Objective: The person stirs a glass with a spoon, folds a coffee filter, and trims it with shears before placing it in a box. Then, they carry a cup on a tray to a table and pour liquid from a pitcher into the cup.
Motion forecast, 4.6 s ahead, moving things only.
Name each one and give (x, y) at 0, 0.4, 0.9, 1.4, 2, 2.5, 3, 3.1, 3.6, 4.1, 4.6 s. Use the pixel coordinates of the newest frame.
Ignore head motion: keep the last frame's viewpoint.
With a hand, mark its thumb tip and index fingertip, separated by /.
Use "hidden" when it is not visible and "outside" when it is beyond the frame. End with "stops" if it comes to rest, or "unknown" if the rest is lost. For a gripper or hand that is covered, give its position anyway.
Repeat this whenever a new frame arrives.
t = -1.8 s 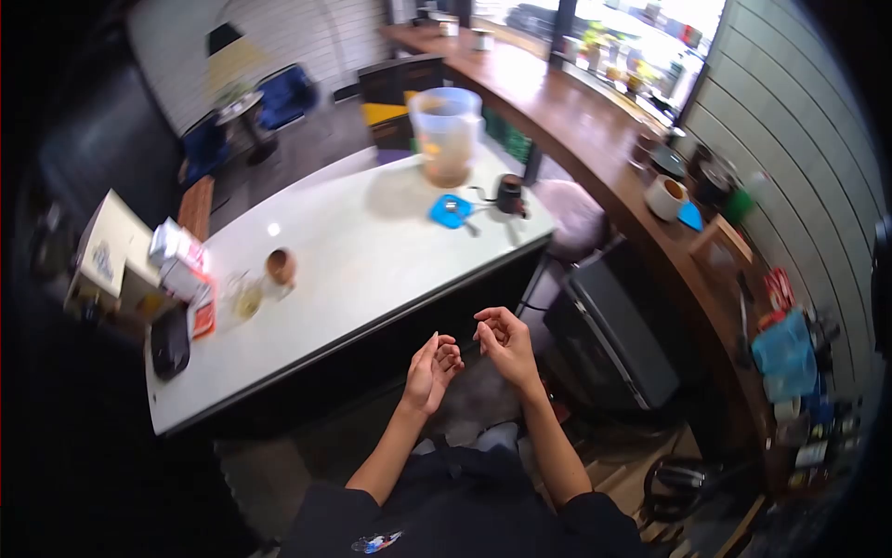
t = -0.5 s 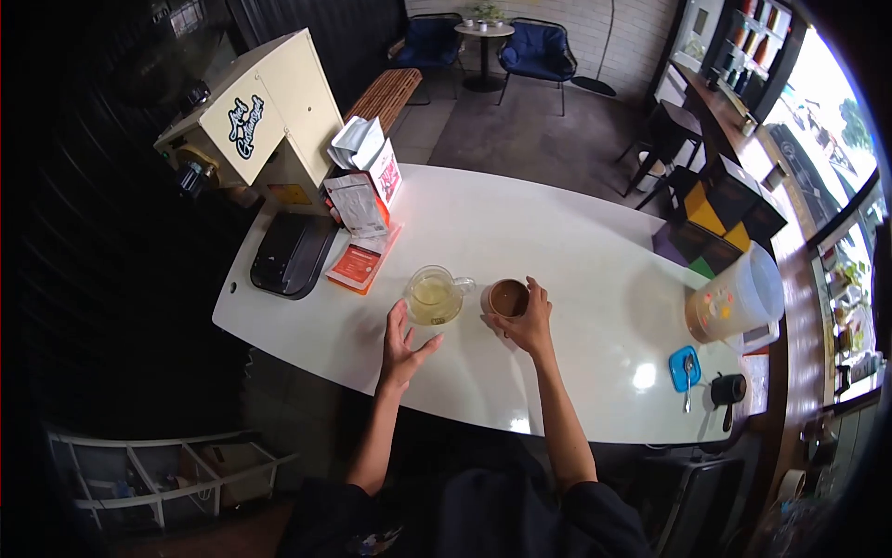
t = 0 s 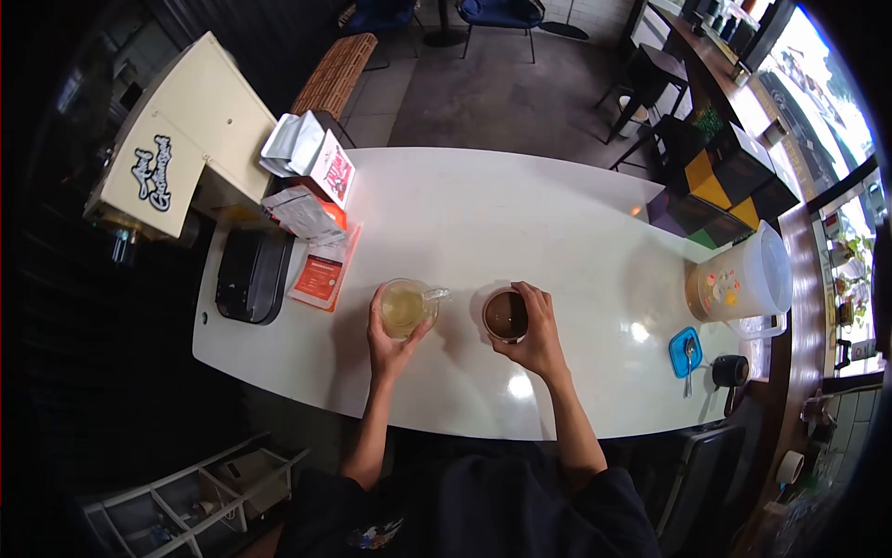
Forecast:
brown ceramic mug: (506, 315) (515, 327) (496, 377) (547, 463) outside outside outside outside outside outside (566, 418)
left hand: (429, 322)/(387, 283) (424, 338)/(360, 306) (455, 341)/(494, 339) (537, 397)/(562, 414) (579, 531)/(558, 549) outside outside outside outside outside (564, 439)/(579, 395)
right hand: (494, 335)/(516, 283) (497, 351)/(521, 293) (480, 398)/(500, 335) (509, 464)/(570, 425) outside outside outside outside outside outside (543, 548)/(563, 549)

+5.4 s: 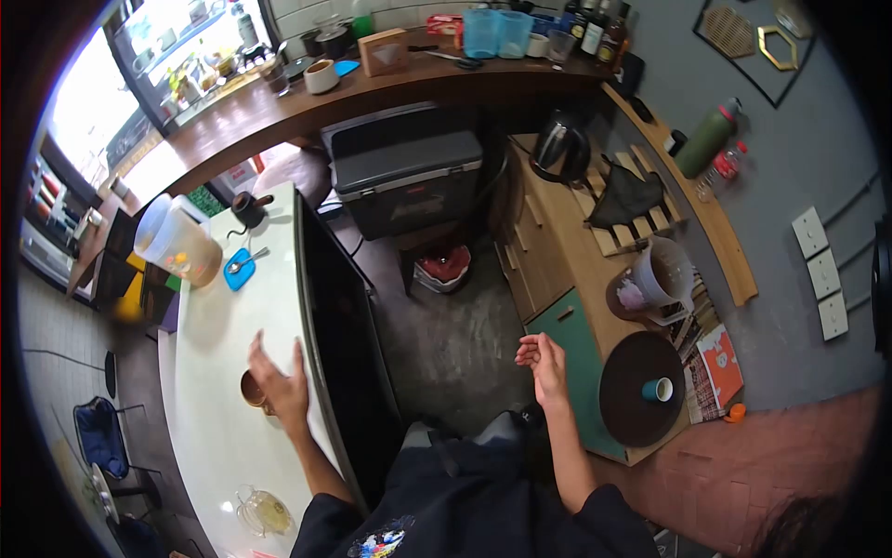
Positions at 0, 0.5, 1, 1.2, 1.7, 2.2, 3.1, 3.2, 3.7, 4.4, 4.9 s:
round dark serving tray: (643, 388) (643, 388) (643, 389) (639, 391) (628, 393) (627, 423) outside outside outside outside outside
small teal cup: (658, 389) (658, 389) (652, 391) (647, 394) (636, 398) (633, 426) outside outside outside outside hidden
left hand: (296, 344)/(258, 332) (608, 378)/(598, 362) (610, 362)/(592, 368) (608, 363)/(590, 373) (603, 356)/(580, 367) (613, 362)/(589, 363) outside/(641, 557) outside outside outside unknown
right hand: (543, 333)/(524, 342) (671, 403)/(672, 400) (665, 414)/(680, 412) (665, 412)/(678, 411) (657, 420)/(658, 426) (650, 464)/(636, 481) outside outside outside outside outside

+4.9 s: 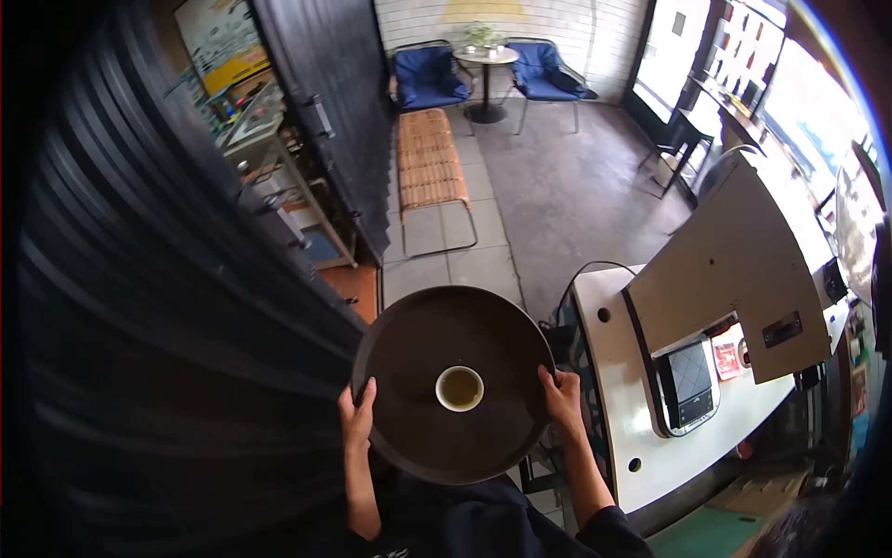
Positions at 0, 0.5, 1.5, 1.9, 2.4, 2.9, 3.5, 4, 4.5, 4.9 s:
round dark serving tray: (453, 385) (475, 258) (563, 135) (601, 121) (637, 107) (667, 110) (705, 113) (723, 123) (726, 126) (728, 128)
small teal cup: (459, 388) (478, 255) (568, 129) (607, 116) (642, 104) (671, 106) (708, 110) (728, 121) stops
left hand: (371, 381)/(373, 378) (409, 232)/(412, 236) (519, 108)/(516, 113) (569, 94)/(568, 95) (612, 83)/(612, 86) (640, 86)/(643, 90) (680, 91)/(686, 96) (702, 103)/(707, 108) (707, 103)/(711, 109) unknown
right hand: (541, 363)/(535, 387) (549, 275)/(537, 286) (609, 157)/(600, 164) (637, 149)/(628, 152) (664, 131)/(657, 133) (693, 129)/(688, 130) (726, 135)/(721, 135) (743, 145)/(739, 147) (759, 139)/(760, 145) (764, 143)/(763, 147)

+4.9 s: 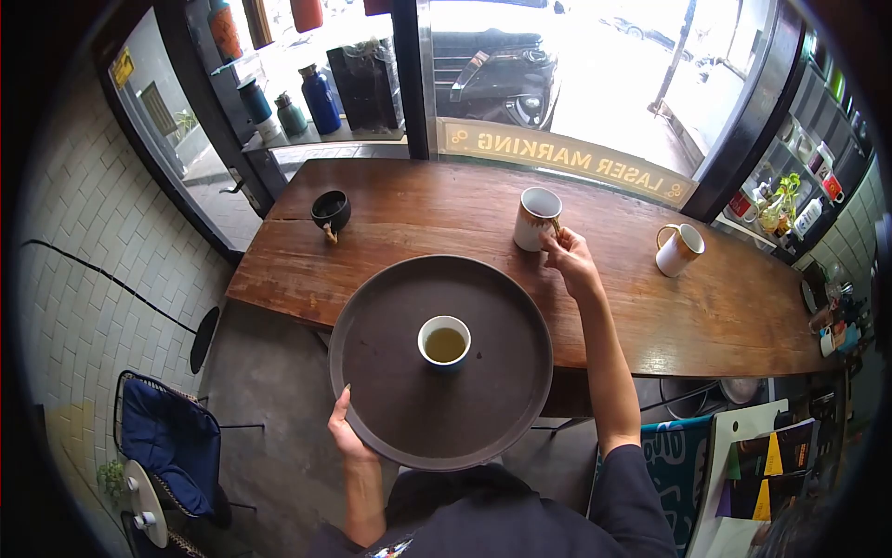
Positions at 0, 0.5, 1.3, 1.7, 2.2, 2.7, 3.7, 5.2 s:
round dark serving tray: (438, 363) (448, 357) (457, 353) (461, 350) (462, 354) (458, 359) (448, 369) (355, 433)
small teal cup: (440, 344) (446, 337) (456, 330) (461, 327) (462, 332) (491, 295) (524, 225) (524, 225)
tall white mug with gold handle: (538, 219) (595, 277) (623, 300) (620, 294) (625, 295) (625, 295) (625, 295) (340, 390)
right hand: (542, 233)/(544, 240) (593, 299)/(598, 306) (609, 320)/(648, 302) (600, 316)/(642, 286) (475, 369)/(491, 297) (479, 322)/(492, 278) (539, 252)/(567, 222) (362, 416)/(359, 389)

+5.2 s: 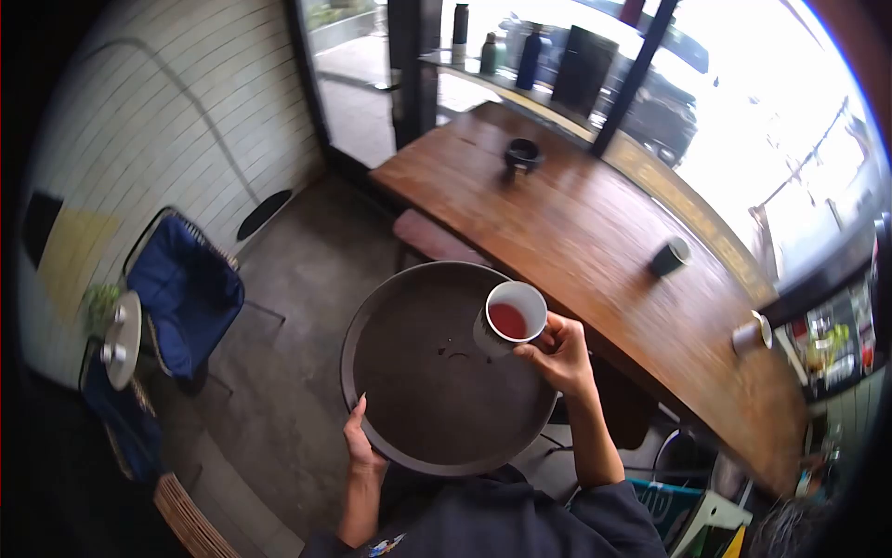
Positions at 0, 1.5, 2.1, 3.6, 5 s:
round dark serving tray: (449, 368) (423, 379) (417, 373) (393, 402) outside
tall white mug with gold handle: (510, 318) (447, 298) (460, 299) (372, 310) outside
left hand: (358, 398)/(380, 383) (392, 419)/(399, 413) (383, 411)/(393, 407) (374, 449)/(379, 439) outside
right hand: (510, 352)/(516, 325) (445, 297)/(455, 300) (456, 300)/(465, 296) (380, 318)/(385, 319) outside

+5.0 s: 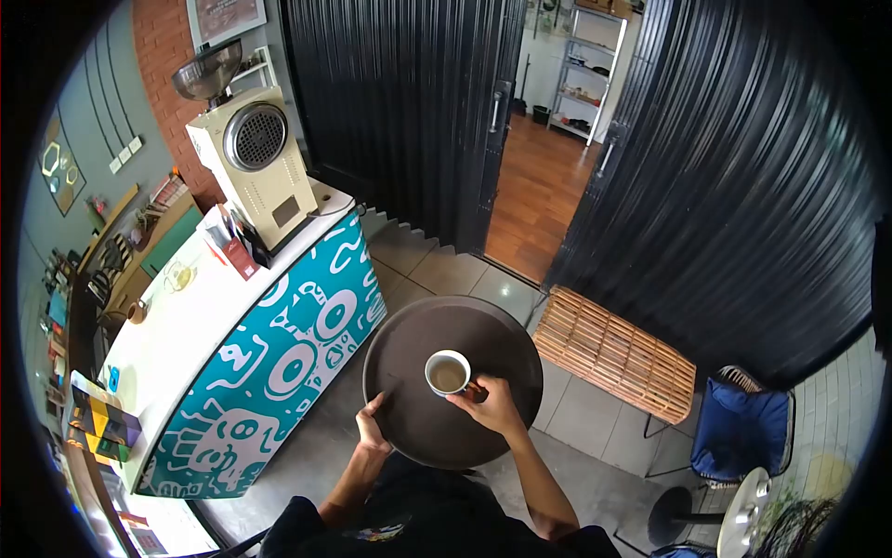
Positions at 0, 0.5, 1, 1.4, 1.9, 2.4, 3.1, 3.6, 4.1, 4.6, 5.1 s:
round dark serving tray: (453, 381) (465, 302) (456, 225) (431, 187) (401, 148) (367, 130) (323, 123) (279, 141) (241, 162) (199, 191) (185, 222)
tall white mug with gold handle: (447, 374) (458, 295) (452, 222) (426, 184) (397, 145) (359, 129) (317, 124) (275, 143) (238, 163) (195, 193) (181, 222)
left hand: (378, 397)/(396, 388) (401, 316)/(415, 311) (402, 232)/(414, 231) (380, 206)/(386, 203) (363, 157)/(369, 158) (331, 139)/(336, 139) (295, 134)/(298, 137) (262, 154)/(264, 156) (238, 173)/(239, 176) (190, 205)/(193, 207) (172, 236)/(176, 235)
right hand: (449, 398)/(472, 398) (522, 283)/(528, 274) (508, 205)/(508, 206) (472, 164)/(472, 167) (432, 130)/(433, 133) (394, 115)/(397, 117) (344, 106)/(346, 111) (291, 124)/(290, 129) (239, 146)/(238, 153) (202, 173)/(201, 177) (190, 206)/(189, 208)

